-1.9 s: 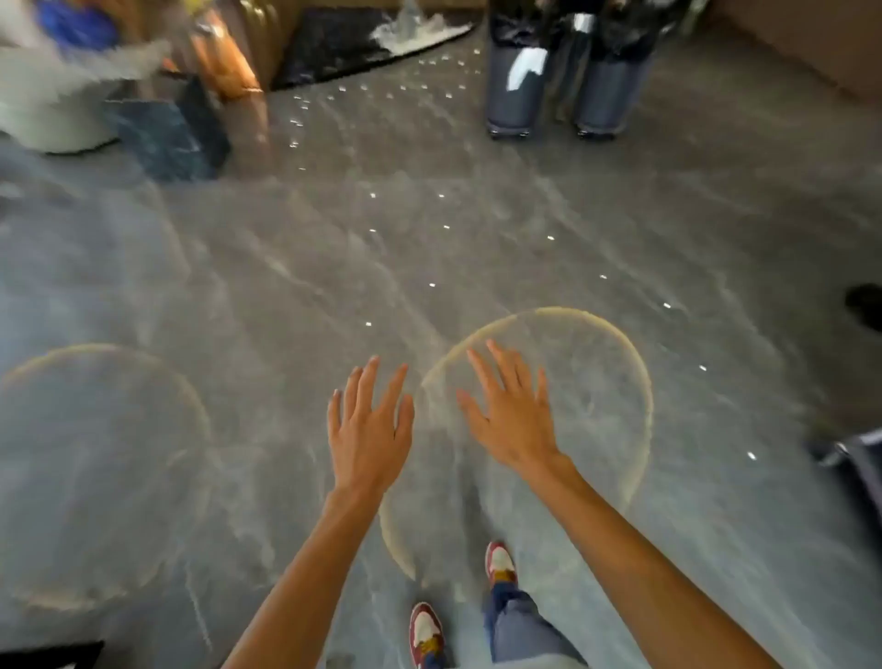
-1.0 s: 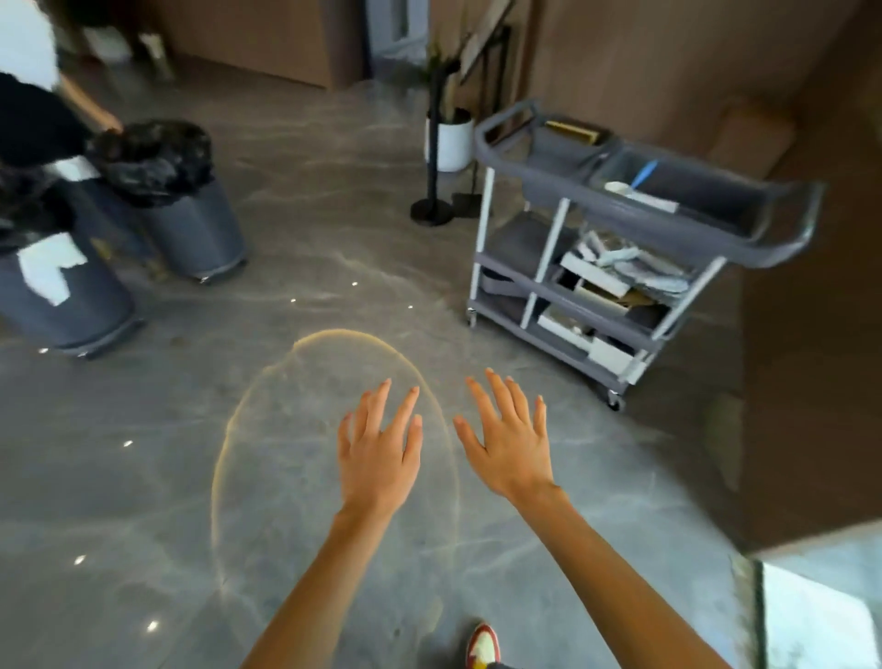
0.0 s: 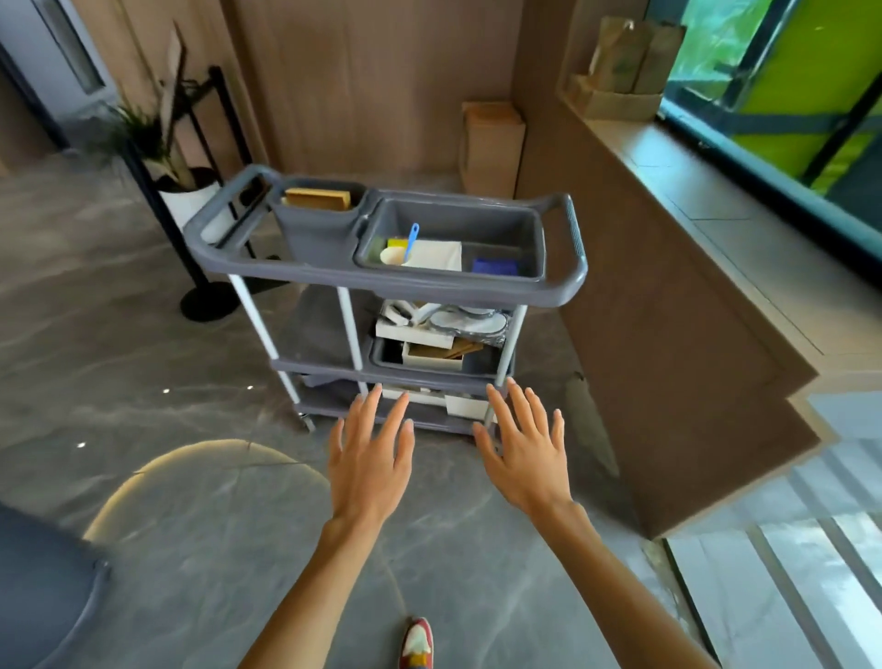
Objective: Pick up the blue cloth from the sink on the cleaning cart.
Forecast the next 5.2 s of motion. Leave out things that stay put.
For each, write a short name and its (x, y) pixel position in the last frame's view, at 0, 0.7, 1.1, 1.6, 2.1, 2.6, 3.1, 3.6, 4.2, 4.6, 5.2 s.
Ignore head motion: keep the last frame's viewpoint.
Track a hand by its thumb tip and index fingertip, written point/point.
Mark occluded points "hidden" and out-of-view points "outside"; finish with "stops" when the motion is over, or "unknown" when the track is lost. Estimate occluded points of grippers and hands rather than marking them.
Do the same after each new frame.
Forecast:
blue cloth: (495, 268) (495, 268) (495, 268) (495, 268) (495, 268) (495, 268) (492, 266) (492, 266) (489, 248) (493, 220) (499, 129)
left hand: (404, 425)/(400, 398) (446, 276)/(445, 266) (469, 246)/(467, 234) (474, 233)/(473, 229) (483, 260)/(482, 255) (480, 276)/(481, 267) (478, 280)/(476, 273) (477, 276)/(476, 271) (475, 259)/(471, 255) (474, 231)/(472, 226) (476, 133)/(472, 131)
right hand: (479, 424)/(492, 384) (496, 273)/(510, 255) (511, 241)/(521, 224) (510, 240)/(519, 229) (507, 265)/(507, 263) (505, 279)/(504, 276) (508, 266)/(513, 274) (513, 281)/(512, 272) (513, 262)/(510, 250) (517, 233)/(512, 220) (525, 127)/(521, 126)

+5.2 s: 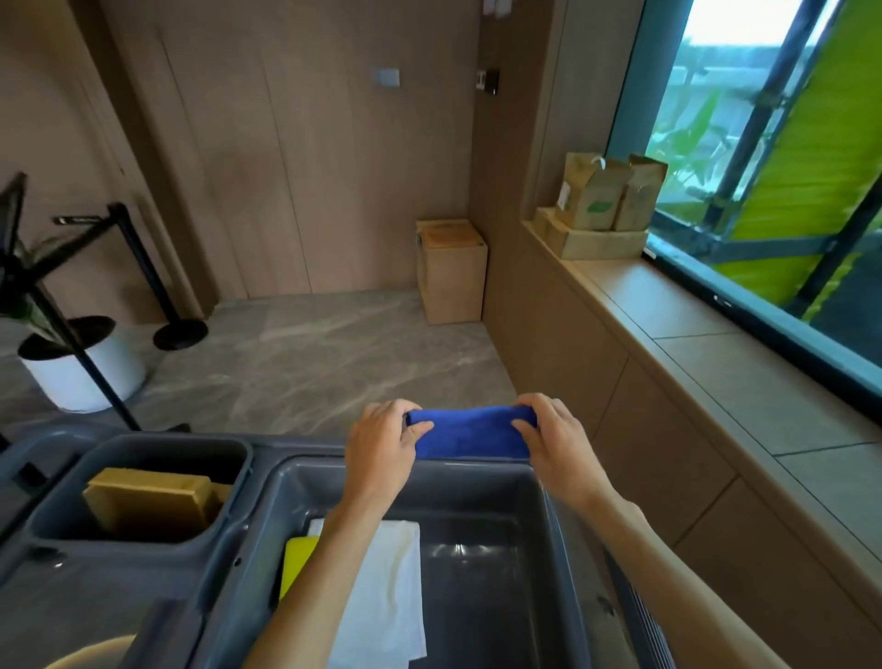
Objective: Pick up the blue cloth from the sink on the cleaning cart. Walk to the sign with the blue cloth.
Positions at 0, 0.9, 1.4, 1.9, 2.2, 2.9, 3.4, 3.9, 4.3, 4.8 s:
blue cloth: (470, 432) (460, 324) (375, 354) (144, 443) outside hidden hidden hidden hidden hidden
left hand: (425, 421)/(417, 414) (396, 300)/(390, 301) (295, 347)/(295, 344) (6, 486)/(3, 470) outside unknown
right hand: (522, 418)/(512, 409) (523, 300)/(517, 302) (435, 320)/(424, 319) (224, 374)/(210, 367) outside unknown

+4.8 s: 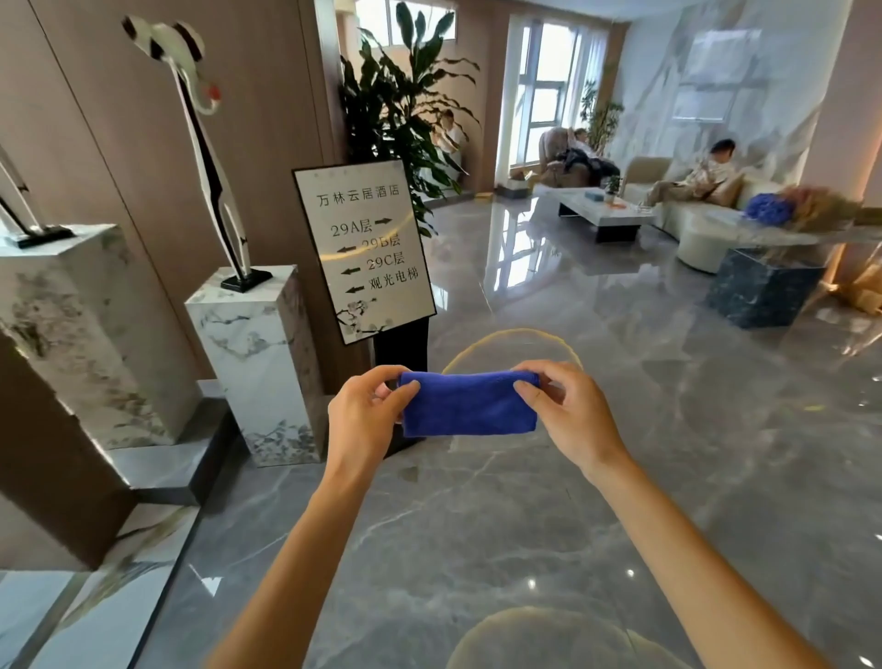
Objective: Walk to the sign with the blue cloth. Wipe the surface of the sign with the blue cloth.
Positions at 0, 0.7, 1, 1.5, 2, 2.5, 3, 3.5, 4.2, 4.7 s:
blue cloth: (469, 403) (476, 299) (473, 277) (429, 243) (405, 227) (397, 219) (400, 221) (390, 228) (381, 220) (384, 216)
left hand: (409, 380)/(420, 376) (438, 287)/(437, 282) (437, 270)/(436, 266) (401, 240)/(400, 235) (380, 227)/(384, 220) (376, 218)/(378, 215) (382, 224)/(380, 216) (374, 228)/(374, 219) (364, 224)/(365, 214) (361, 219)/(358, 211)
right hand: (521, 385)/(512, 378) (508, 280)/(499, 278) (498, 259)/(491, 257) (447, 232)/(443, 228) (420, 216)/(416, 210) (407, 206)/(405, 205) (405, 209)/(399, 216) (393, 221)/(386, 228) (383, 206)/(377, 219) (391, 203)/(383, 212)

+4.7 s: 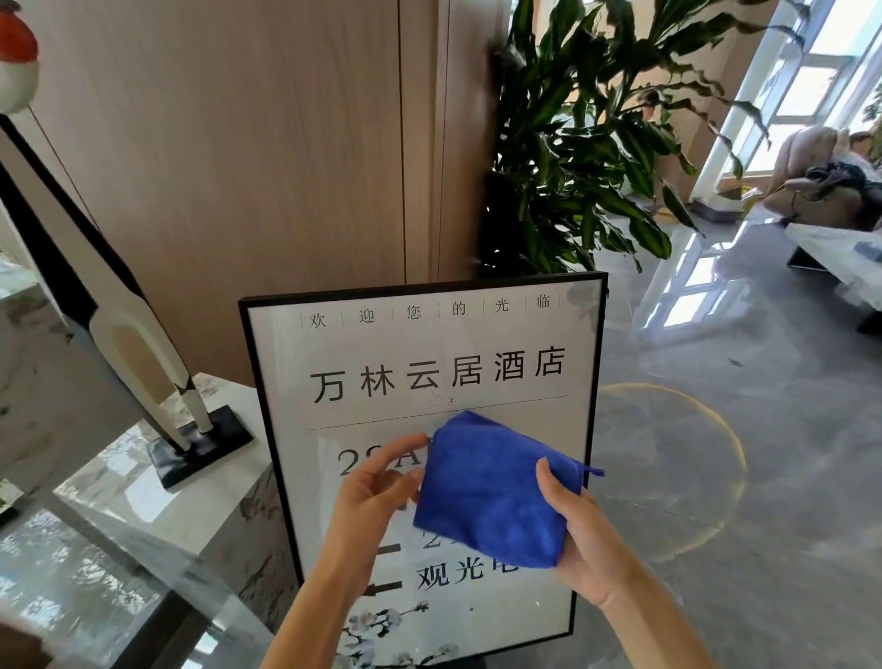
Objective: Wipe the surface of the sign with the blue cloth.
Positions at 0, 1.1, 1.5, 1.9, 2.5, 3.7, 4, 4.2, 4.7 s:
blue cloth: (496, 490) (525, 380) (512, 370) (506, 370) (428, 408) (525, 376) (388, 376) (348, 379) (457, 347)
left hand: (422, 472)/(422, 440) (292, 432)/(278, 390) (290, 440)/(282, 404) (288, 443)/(282, 409) (289, 442)/(279, 409) (288, 449)/(281, 413) (287, 447)/(282, 410) (288, 448)/(282, 411) (295, 441)/(287, 410)
right hand: (529, 459)/(499, 457) (502, 368)/(514, 360) (487, 358)/(525, 322) (485, 354)/(519, 316) (393, 410)/(409, 364) (513, 357)/(542, 325) (341, 364)/(368, 317) (290, 386)/(306, 332) (434, 335)/(454, 288)

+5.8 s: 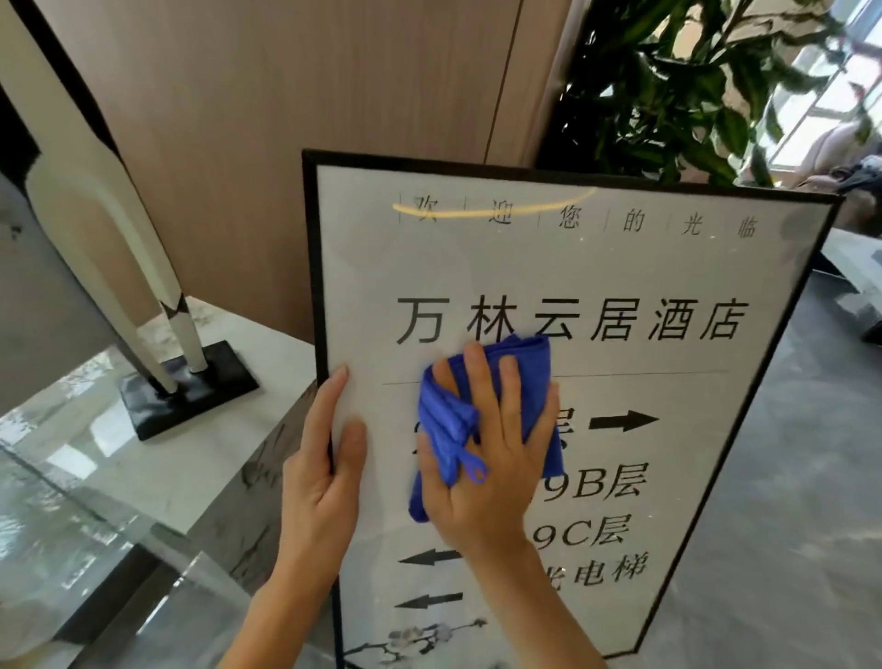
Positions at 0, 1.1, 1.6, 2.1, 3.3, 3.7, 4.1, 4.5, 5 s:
blue cloth: (487, 419) (651, 464) (457, 531) (680, 505) (628, 546) (611, 591) (487, 608) (452, 615) (619, 594)
left hand: (351, 418)/(339, 366) (357, 528)/(343, 492) (354, 525)/(341, 496) (353, 523)/(347, 496) (351, 521)/(345, 499) (349, 527)/(341, 504) (347, 518)/(334, 479) (351, 518)/(337, 477) (346, 557)/(345, 536)
right hand: (425, 418)/(449, 356) (634, 449)/(677, 407) (405, 534)/(423, 491) (663, 490)/(697, 449) (603, 544)/(619, 500) (589, 578)/(625, 556) (449, 601)/(466, 552) (416, 623)/(426, 586) (598, 590)/(616, 555)

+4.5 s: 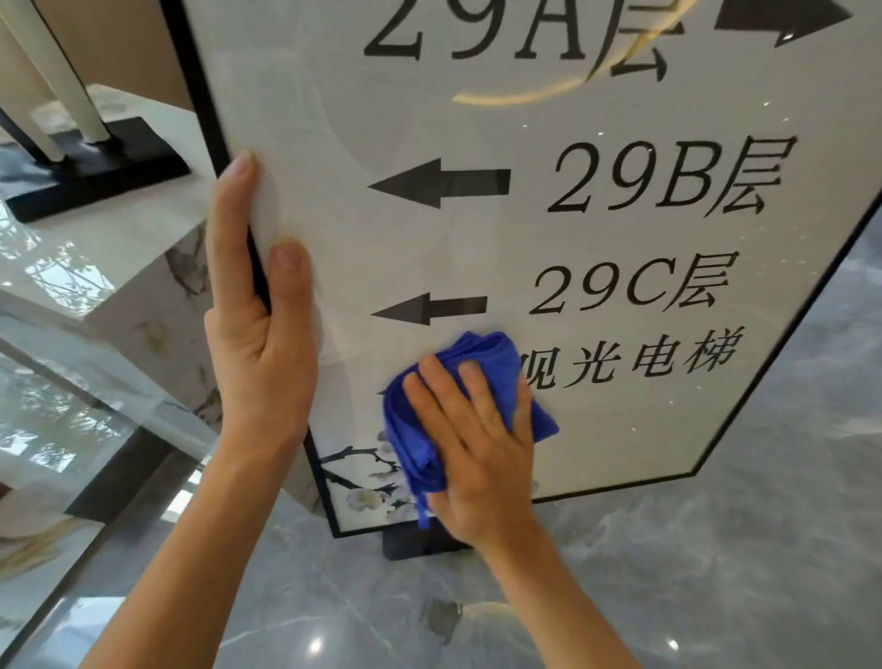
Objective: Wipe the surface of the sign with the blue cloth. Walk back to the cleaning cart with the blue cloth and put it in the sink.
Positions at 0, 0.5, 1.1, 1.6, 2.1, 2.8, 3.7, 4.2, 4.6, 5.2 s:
blue cloth: (463, 411) (699, 388) (538, 444) (532, 445) (656, 383) (706, 185) (581, 469) (642, 630) outside hidden
left hand: (293, 248)/(261, 182) (304, 334)/(284, 276) (312, 391)/(306, 334) (315, 383)/(299, 334) (315, 390)/(301, 345) (320, 393)/(306, 354) (318, 406)/(292, 347) (307, 483)/(337, 423) unknown
right hand: (414, 429)/(423, 367) (666, 388)/(695, 341) (487, 437)/(538, 398) (485, 445)/(515, 398) (604, 357)/(684, 307) (643, 188)/(726, 72) (614, 406)/(527, 431) (847, 508)/(572, 472) outside/(726, 480) unknown

